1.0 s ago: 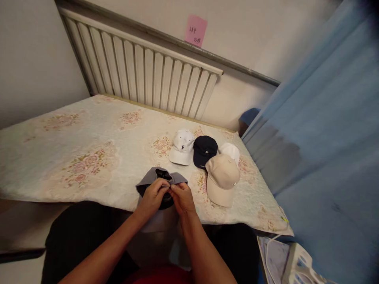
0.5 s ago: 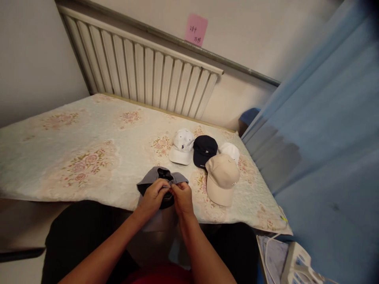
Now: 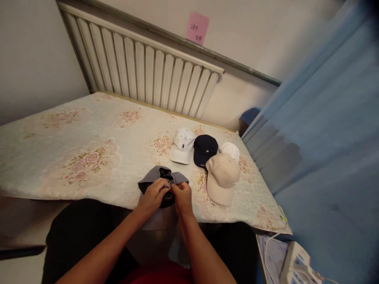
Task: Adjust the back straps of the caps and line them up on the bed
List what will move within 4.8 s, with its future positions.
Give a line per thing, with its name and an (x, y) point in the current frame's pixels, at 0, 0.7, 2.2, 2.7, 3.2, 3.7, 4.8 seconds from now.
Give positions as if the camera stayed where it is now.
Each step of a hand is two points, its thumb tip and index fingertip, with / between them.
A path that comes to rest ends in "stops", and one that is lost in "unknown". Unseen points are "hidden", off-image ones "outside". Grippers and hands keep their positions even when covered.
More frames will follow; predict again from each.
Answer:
right hand: (172, 184)/(173, 184) (176, 182)/(176, 185) (172, 187)/(172, 190) (172, 188)/(171, 193) (171, 189)/(170, 193) (169, 189)/(169, 192) (168, 193)/(168, 191)

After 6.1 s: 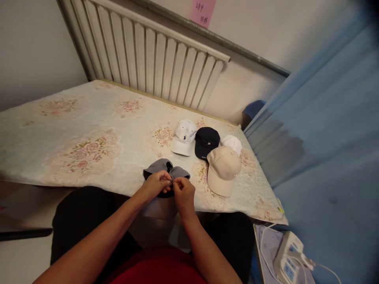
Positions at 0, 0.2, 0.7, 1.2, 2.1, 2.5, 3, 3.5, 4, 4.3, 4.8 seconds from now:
left hand: (172, 181)/(171, 181) (172, 182)/(171, 180) (170, 184)/(170, 183) (170, 187)/(169, 186) (168, 186)/(165, 185) (174, 179)/(174, 179) (173, 175)/(169, 177) (172, 178)/(173, 172) (176, 178)/(173, 173) (178, 174)/(177, 168) (180, 170)/(178, 166)
right hand: (175, 183)/(173, 182) (175, 183)/(172, 182) (173, 184)/(172, 185) (172, 188)/(171, 189) (187, 181)/(186, 181) (185, 182)/(184, 183) (183, 181)/(184, 181) (179, 181)/(178, 179) (181, 176)/(180, 173) (182, 174)/(181, 172) (184, 177)/(181, 183)

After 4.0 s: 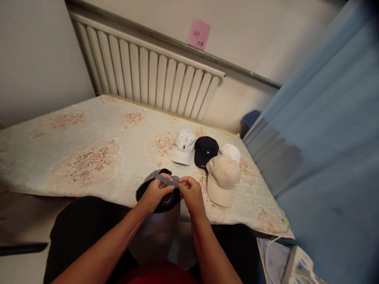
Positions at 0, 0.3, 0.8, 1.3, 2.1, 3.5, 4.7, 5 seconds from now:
gray baseball cap: (160, 192) (163, 193) (163, 192) (158, 193) (165, 183) (156, 154) (151, 154) (150, 149)
left hand: (175, 186)/(172, 181) (177, 183)/(176, 177) (178, 179)/(177, 175) (175, 186)/(177, 182) (145, 171)/(152, 161) (137, 140)/(148, 134) (149, 146)/(157, 140) (141, 143)/(148, 135)
right hand: (179, 184)/(179, 182) (180, 183)/(180, 181) (183, 186)/(180, 192) (182, 182)/(173, 177) (184, 178)/(178, 169) (183, 149)/(176, 144) (164, 147)/(160, 145) (171, 149)/(168, 146)

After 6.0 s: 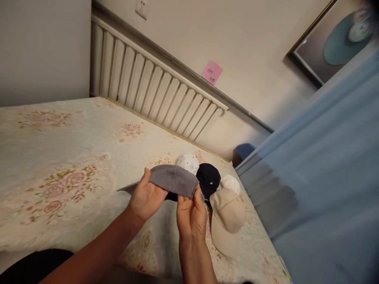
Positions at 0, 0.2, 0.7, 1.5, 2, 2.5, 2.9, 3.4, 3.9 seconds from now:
gray baseball cap: (168, 183) (165, 184) (172, 188) (166, 186) (173, 188) (173, 188) (178, 190) (175, 193) (174, 194)
left hand: (151, 168)/(166, 163) (170, 178)/(176, 167) (167, 176)/(173, 165) (170, 180)/(174, 171) (163, 175)/(169, 165) (176, 184)/(177, 171) (171, 180)/(172, 171) (170, 179)/(174, 177) (167, 177)/(171, 174)
right hand: (198, 186)/(197, 181) (194, 187)/(194, 180) (209, 189)/(205, 180) (200, 190)/(194, 180) (202, 189)/(199, 183) (197, 188)/(192, 180) (197, 191)/(194, 184) (175, 221)/(173, 215) (192, 226)/(195, 221)

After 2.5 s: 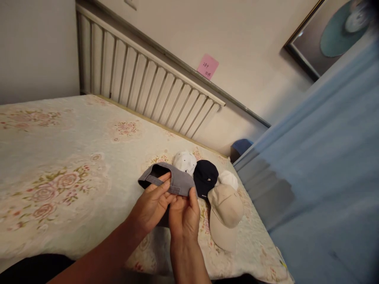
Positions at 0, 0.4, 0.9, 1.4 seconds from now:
left hand: (171, 182)/(173, 169) (166, 178)/(167, 169) (166, 178)/(169, 175) (162, 175)/(166, 172)
right hand: (193, 185)/(188, 178) (193, 188)/(190, 182) (172, 219)/(169, 213) (190, 223)/(193, 217)

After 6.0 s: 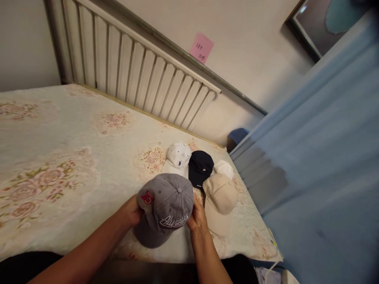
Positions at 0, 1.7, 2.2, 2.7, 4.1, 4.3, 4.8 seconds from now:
gray baseball cap: (165, 207) (188, 195) (188, 195) (188, 195) (196, 199) stops
left hand: (157, 194)/(162, 191) (176, 183)/(176, 183) unknown
right hand: (192, 193)/(189, 191) (205, 202)/(204, 197) (206, 214)/(205, 210) (206, 221)/(203, 212) (212, 204)/(218, 182) stops

